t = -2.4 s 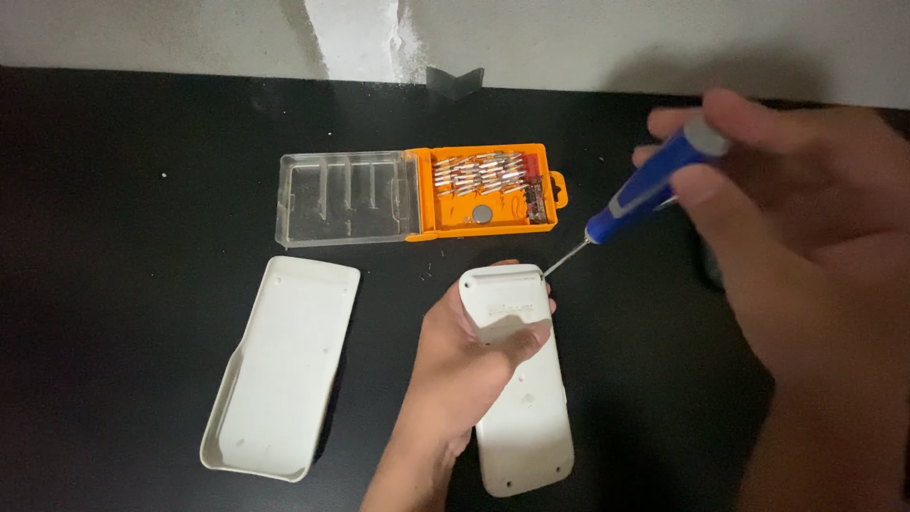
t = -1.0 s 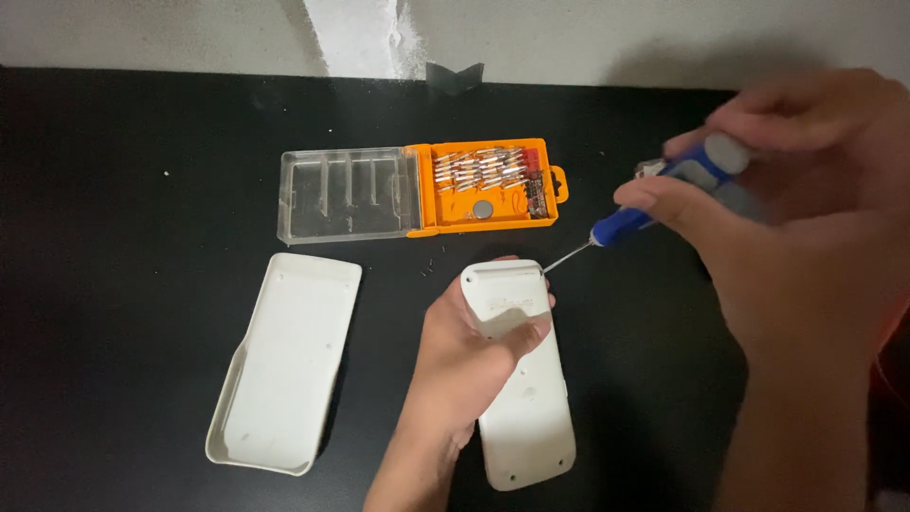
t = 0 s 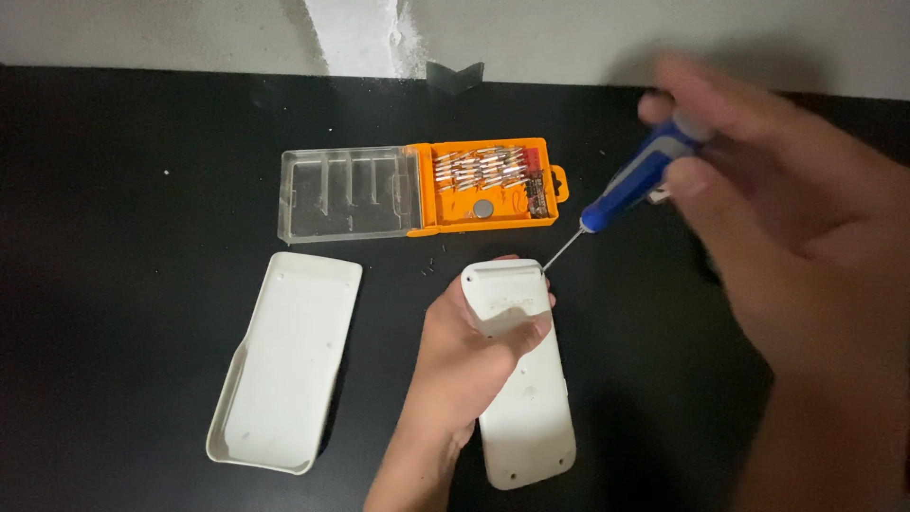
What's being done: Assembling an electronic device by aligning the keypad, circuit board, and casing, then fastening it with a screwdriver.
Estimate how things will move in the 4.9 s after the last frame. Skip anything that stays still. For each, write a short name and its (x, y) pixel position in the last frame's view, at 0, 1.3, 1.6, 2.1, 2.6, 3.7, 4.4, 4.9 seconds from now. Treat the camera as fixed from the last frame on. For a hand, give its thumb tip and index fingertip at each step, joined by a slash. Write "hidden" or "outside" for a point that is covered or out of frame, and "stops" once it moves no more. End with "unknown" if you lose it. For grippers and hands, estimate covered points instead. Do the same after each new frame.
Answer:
blue-handled screwdriver: (630, 188) (625, 191) (630, 194) (628, 191) (640, 190) (638, 194) (721, 171) (631, 289)
right hand: (669, 171)/(681, 76) (669, 170)/(723, 111) (646, 175)/(736, 121) (656, 178)/(690, 78) (676, 198)/(694, 95) (638, 193)/(753, 125) (669, 162)/(704, 115) (586, 279)/(621, 257)

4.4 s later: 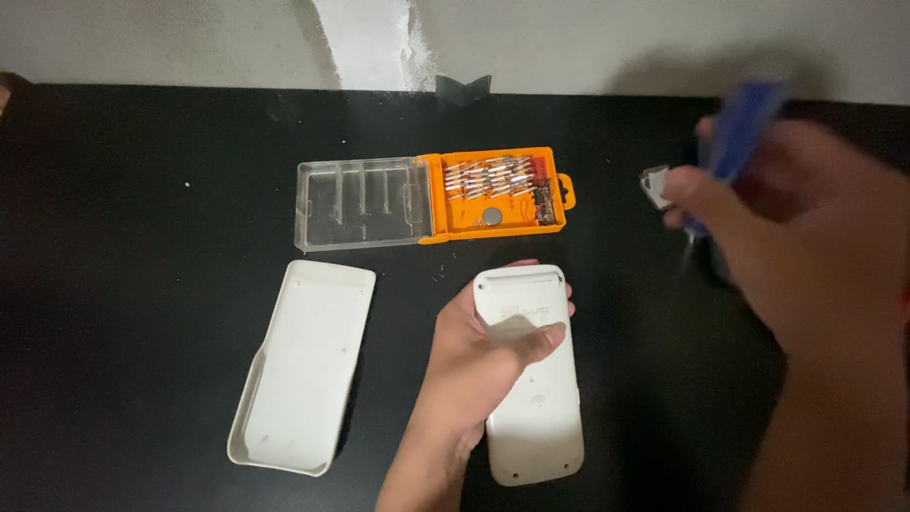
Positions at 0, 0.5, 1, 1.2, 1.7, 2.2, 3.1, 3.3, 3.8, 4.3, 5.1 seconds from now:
white calculator body: (532, 374) (533, 374) (541, 372) (543, 371) (543, 352) (543, 353) (537, 359) stops
blue-handled screwdriver: (714, 182) (634, 293) (602, 271) stops
left hand: (565, 333)/(544, 271) (571, 333)/(549, 274) (572, 327)/(561, 272) (575, 344)/(565, 274) (404, 269)/(400, 243) (421, 281)/(425, 271) (466, 280)/(480, 279) (467, 282)/(481, 276) (473, 286)/(478, 255) (469, 276)/(477, 255) (481, 282)/(486, 263)
right hand: (668, 172)/(701, 126) (591, 284)/(625, 263) (612, 219)/(611, 211) (598, 279)/(560, 262) (567, 273)/(548, 276) (567, 272)/(551, 279) (552, 275)/(538, 292) (551, 277)/(540, 294) (552, 275)/(541, 277) stops

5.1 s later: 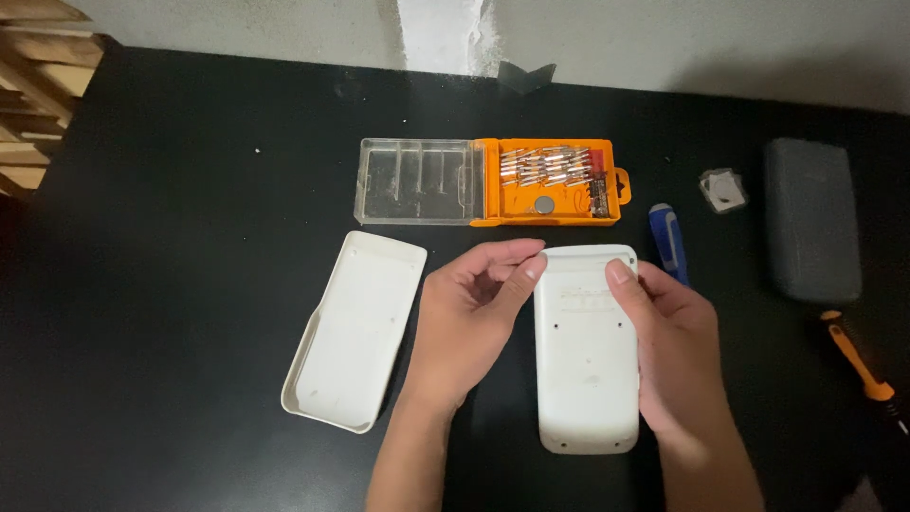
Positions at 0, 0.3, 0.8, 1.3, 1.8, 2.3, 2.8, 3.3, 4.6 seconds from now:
white calculator body: (586, 350) (583, 348) (587, 349) (587, 350) (586, 349) (585, 348) (587, 347) (587, 346) (574, 328)
left hand: (541, 265)/(546, 248) (540, 264)/(542, 245) (544, 266)/(545, 243) (543, 265)/(543, 246) (544, 261)/(541, 246) (541, 261)/(541, 248) (542, 263)/(543, 245) (543, 265)/(540, 251) (592, 296)/(588, 259)

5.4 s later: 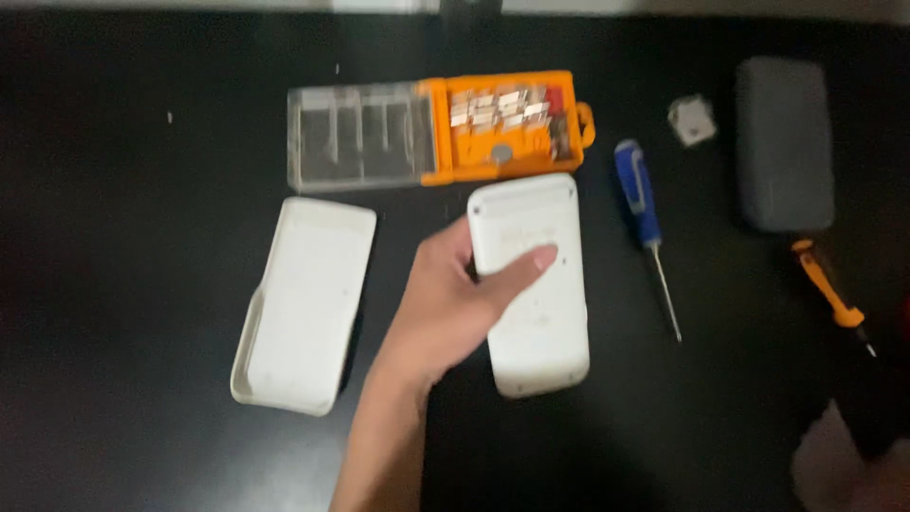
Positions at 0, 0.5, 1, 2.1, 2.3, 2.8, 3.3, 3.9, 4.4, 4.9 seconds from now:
white calculator body: (530, 286) (525, 309) (522, 317) (522, 325) stops
blue-handled screwdriver: (648, 232) (648, 232) (667, 219) (608, 191) (604, 193) (608, 192) (599, 193) (592, 199) hidden hidden
left hand: (544, 260)/(542, 228) (539, 276)/(537, 241) (536, 273)/(531, 233) (532, 275)/(495, 196) (532, 274)/(495, 197) (532, 275)/(495, 198) (531, 274)/(496, 201) (531, 275)/(498, 202) (528, 269)/(508, 213) (528, 265)/(507, 213)

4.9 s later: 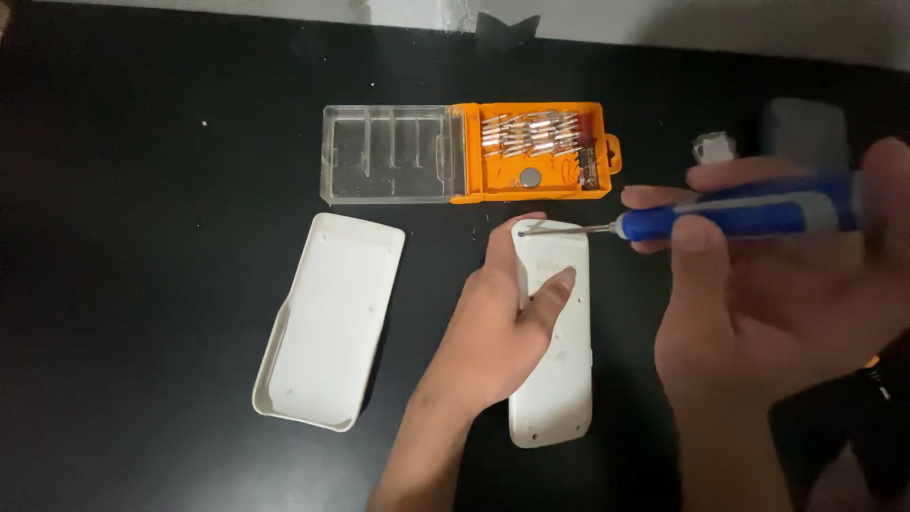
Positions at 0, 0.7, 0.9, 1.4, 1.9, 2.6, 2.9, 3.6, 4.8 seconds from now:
blue-handled screwdriver: (690, 219) (655, 147) (652, 151) (664, 155) (658, 151) (649, 169) (642, 153) (644, 156) (652, 165)
right hand: (695, 203)/(879, 143) (693, 150)/(783, 7) (731, 148)/(791, 6) (702, 144)/(797, 38) (715, 147)/(792, 36) (643, 170)/(763, 44) (671, 155)/(774, 26) (698, 167)/(723, 32) (649, 161)/(777, 79)

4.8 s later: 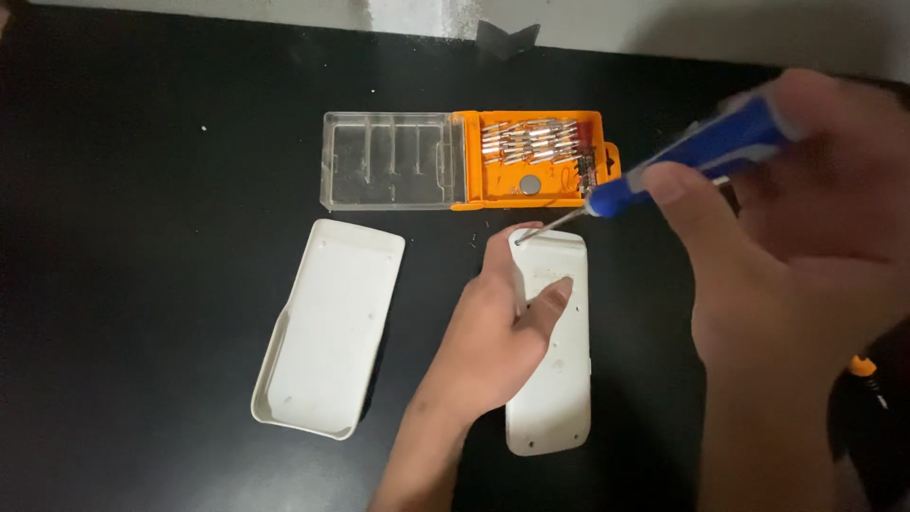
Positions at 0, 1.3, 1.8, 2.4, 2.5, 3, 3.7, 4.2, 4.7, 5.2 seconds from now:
blue-handled screwdriver: (657, 174) (631, 157) (664, 154) (679, 154) (678, 168) (675, 163) (671, 177) (674, 159) (683, 178) (785, 242)
left hand: (562, 284)/(541, 235) (560, 286)/(539, 244) (564, 287)/(542, 270) (564, 288)/(564, 237) (566, 292)/(562, 238) (563, 294)/(558, 239) (564, 293)/(554, 239) (564, 293)/(558, 241) (563, 292)/(553, 238) (563, 280)/(555, 226)
right hand: (654, 169)/(783, 90) (629, 185)/(748, 72) (672, 149)/(843, 24) (717, 152)/(837, 31) (690, 156)/(830, 54) (715, 152)/(834, 55) (706, 160)/(824, 82) (750, 144)/(805, 46) (694, 153)/(814, 88) (877, 120)/(864, 113)

